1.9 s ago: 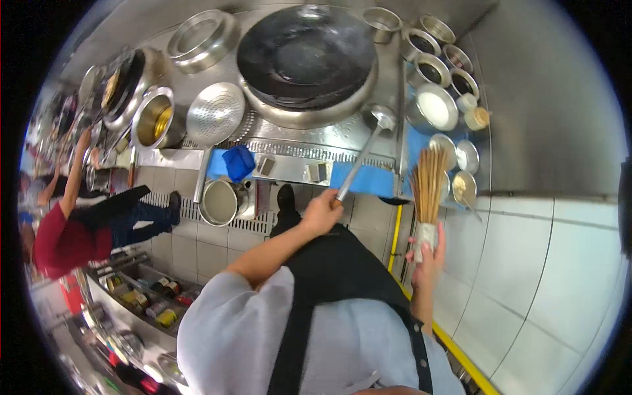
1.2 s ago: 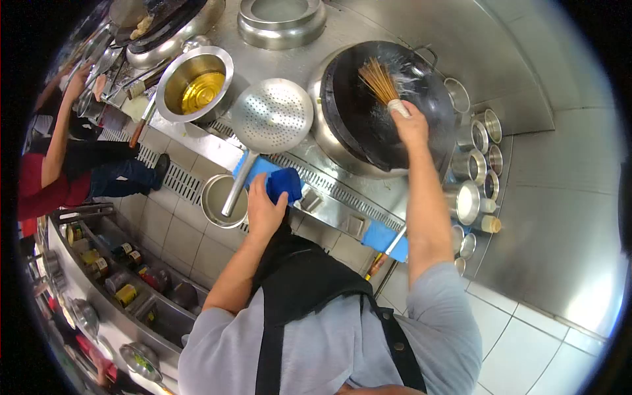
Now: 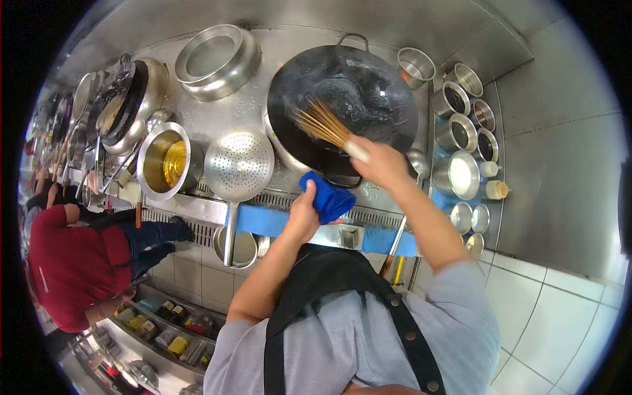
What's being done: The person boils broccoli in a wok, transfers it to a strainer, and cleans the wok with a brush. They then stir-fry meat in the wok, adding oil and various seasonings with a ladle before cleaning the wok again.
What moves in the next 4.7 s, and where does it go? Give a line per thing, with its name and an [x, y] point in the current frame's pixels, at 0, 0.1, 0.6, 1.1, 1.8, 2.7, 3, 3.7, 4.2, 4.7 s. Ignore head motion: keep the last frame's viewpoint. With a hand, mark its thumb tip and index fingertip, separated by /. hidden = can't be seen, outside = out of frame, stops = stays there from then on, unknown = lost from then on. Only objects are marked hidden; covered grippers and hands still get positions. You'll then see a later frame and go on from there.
black wok: [343, 111] [343, 111] [341, 109] [339, 108] [349, 113] [361, 130] [397, 135] [350, 126] [307, 112] [307, 112]
long steel ladle with wooden grip: [405, 217] [405, 217] [405, 217] [405, 217] [405, 217] [419, 212] [397, 197] [401, 157] [194, 173] [194, 162]
bamboo wok brush: [332, 131] [367, 130] [360, 135] [371, 109] [417, 174] [376, 222] stops
dark blue cloth: [330, 198] [336, 190] [337, 183] [333, 180] [322, 176] [315, 188] [324, 188] [325, 168] [269, 214] [264, 220]
left hand: [308, 177]/[324, 179] [318, 166]/[331, 171] [333, 172]/[333, 171] [328, 167]/[329, 171] [335, 164]/[336, 168] [331, 190]/[326, 191] [345, 201]/[332, 182] [330, 170]/[325, 170] [254, 218]/[247, 212] [253, 230]/[235, 211]
right hand: [353, 157]/[353, 135] [388, 153]/[389, 130] [382, 160]/[381, 136] [383, 132]/[385, 114] [404, 218]/[429, 201] [414, 269]/[418, 256] [402, 257]/[407, 240] [388, 237]/[387, 226] [201, 202]/[201, 200] [210, 191]/[198, 188]

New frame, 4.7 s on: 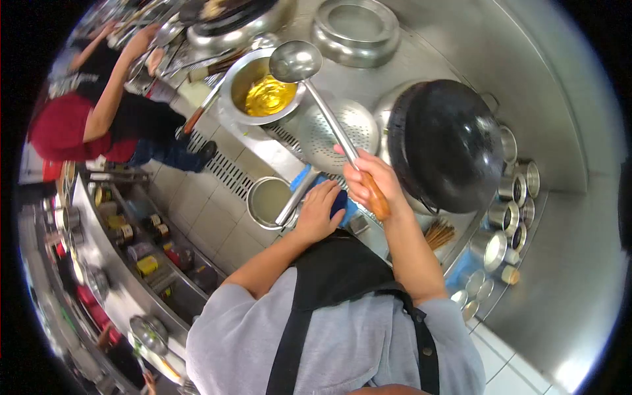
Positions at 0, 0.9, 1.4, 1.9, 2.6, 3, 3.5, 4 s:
black wok: [452, 146] [457, 160] [450, 151] stops
long steel ladle with wooden grip: [327, 114] [468, 201] [430, 142] [289, 124] [451, 192] [457, 207] [450, 206] [444, 232]
small shallow steel bowl: hidden hidden hidden [204, 376] [204, 376] [204, 376] [204, 376] [203, 363]
left hand: [339, 209]/[336, 184] [439, 220]/[438, 218] [344, 260]/[342, 245] [298, 254]/[295, 265] [294, 269]/[293, 263] [300, 301]/[290, 293] [230, 362]/[232, 359] [213, 370]/[213, 369]
right hand: [355, 158]/[337, 145] [459, 236]/[468, 219] [421, 199]/[430, 173] [296, 156]/[297, 134] [440, 234]/[452, 212] [448, 249]/[456, 227] [432, 254]/[443, 230] [430, 268]/[433, 260]

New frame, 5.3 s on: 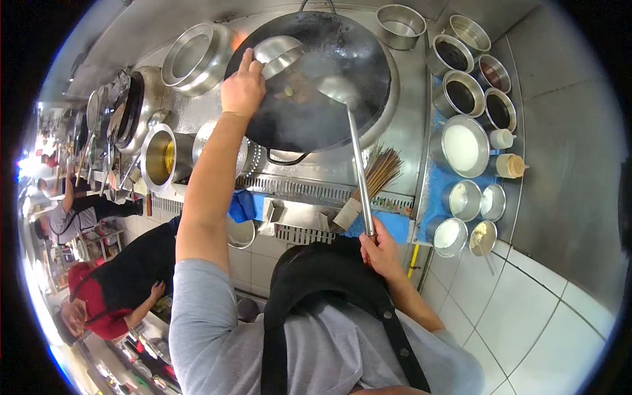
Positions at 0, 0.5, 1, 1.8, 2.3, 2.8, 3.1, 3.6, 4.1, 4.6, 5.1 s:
long steel ladle with wooden grip: [357, 158] [361, 158] [337, 131] [311, 159] [311, 159] [311, 159] [311, 159] [311, 159] [311, 159] [311, 159] [344, 144]
small shallow steel bowl: [275, 56] [256, 78] [195, 278] [246, 387] stops
squeeze bottle with white cap: [500, 139] [500, 139] [500, 139] [500, 139] [500, 139] [511, 142] [575, 94] [382, 119] [494, 120] hidden hidden
left hand: [257, 71]/[255, 64] [234, 87]/[229, 84] [194, 296]/[191, 293] [250, 380]/[254, 374] [266, 310]/[266, 307] [277, 287]/[276, 287] [277, 280]/[278, 283] [270, 281]/[270, 281] [267, 272]/[267, 271] [267, 238]/[263, 231] [293, 163]/[285, 160]
right hand: [359, 235]/[364, 211] [361, 236]/[366, 211] [326, 199]/[331, 177] [298, 225]/[309, 209] [504, 153]/[514, 146] [519, 136]/[524, 118] unknown

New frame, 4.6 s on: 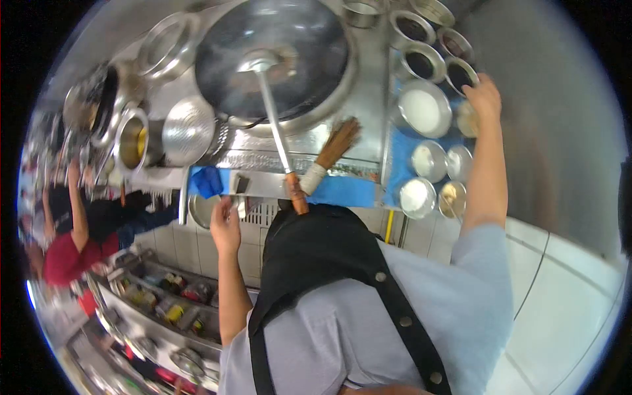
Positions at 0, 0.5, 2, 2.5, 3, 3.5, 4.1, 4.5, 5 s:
black wok: [272, 59] [268, 56] [257, 60] stops
long steel ladle with wooden grip: [275, 123] [301, 104] [303, 67] [307, 94] [191, 237] [209, 235] [204, 258] [210, 234] [219, 227]
left hand: [232, 205]/[227, 198] [253, 125]/[246, 123] [214, 227]/[207, 218] [216, 244]/[209, 235] [232, 289]/[228, 282] [243, 327]/[243, 326] [230, 310]/[230, 308] [246, 307]/[245, 305] [257, 302]/[255, 301]
right hand: [461, 86]/[469, 74] [300, 158]/[307, 124] [298, 111]/[304, 82] [314, 169]/[316, 139] [224, 286]/[218, 264] [214, 256]/[212, 246] [211, 285]/[212, 267] [222, 259]/[219, 242] [235, 244]/[231, 231]

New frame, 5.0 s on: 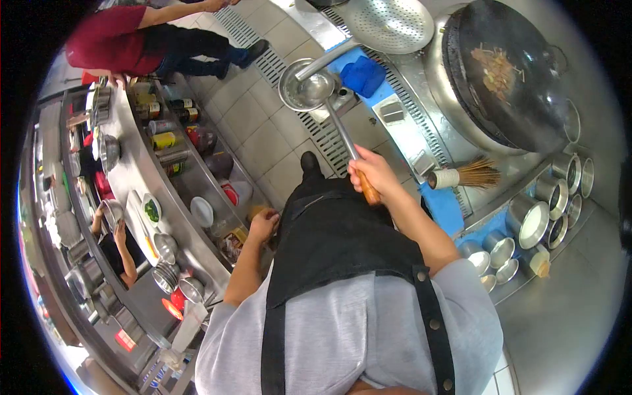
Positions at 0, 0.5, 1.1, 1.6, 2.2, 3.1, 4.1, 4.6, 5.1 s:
black wok: [513, 75] [513, 75] [514, 80] [513, 78] [519, 76] [512, 77] [514, 78] [513, 79] [515, 96]
long steel ladle with wooden grip: [339, 126] [439, 194] [527, 143] [534, 124] [494, 131] [522, 105] [514, 130] [521, 107] [515, 146]
left hand: [276, 213]/[272, 209] [314, 145]/[313, 139] [490, 124]/[493, 114] [485, 114]/[483, 111] [480, 106]/[478, 103] [485, 107]/[482, 105] [485, 109]/[483, 106] [487, 108]/[486, 105] [488, 132]/[498, 126]
right hand: [349, 161]/[346, 143] [460, 277]/[447, 238] [494, 169]/[513, 157] [503, 142]/[525, 135] [464, 201]/[491, 176] [496, 137]/[516, 125] [472, 153]/[497, 153] [502, 150]/[522, 132] [496, 156]/[515, 145]

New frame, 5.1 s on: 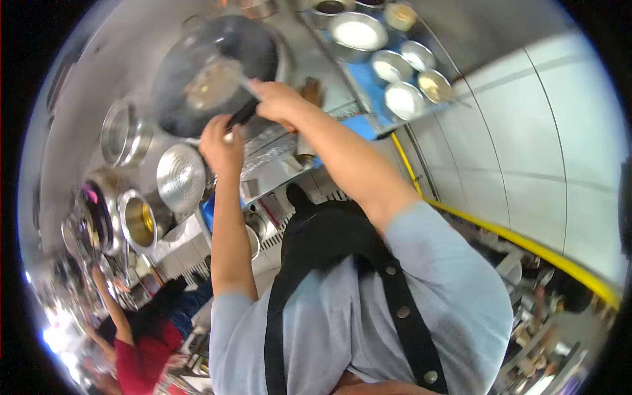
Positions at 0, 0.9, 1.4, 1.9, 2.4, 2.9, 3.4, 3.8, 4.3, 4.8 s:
long steel ladle with wooden grip: [247, 85] [475, 207] [483, 178] [483, 168] [484, 172] [475, 166] [469, 170] [468, 162] [470, 158] [448, 125]
small metal spoon: [449, 99] [438, 92] [431, 88] [427, 88] [434, 82] [398, 105] [405, 99] [384, 73] [384, 67] hidden
left hand: [233, 124]/[224, 116] [449, 97]/[449, 90] [421, 82]/[415, 83] [416, 78]/[415, 80] [426, 74]/[427, 76] [388, 101]/[382, 101] [392, 92]/[389, 94] [379, 68]/[374, 70] [371, 61]/[371, 62] [383, 110]/[374, 108]
right hand: [259, 106]/[248, 83] [456, 254]/[458, 242] [462, 231]/[463, 218] [469, 219]/[468, 206] [472, 216]/[470, 205] [471, 213]/[468, 202] [467, 216]/[463, 206] [467, 211]/[462, 202] [467, 201]/[465, 197] [451, 174]/[442, 156]

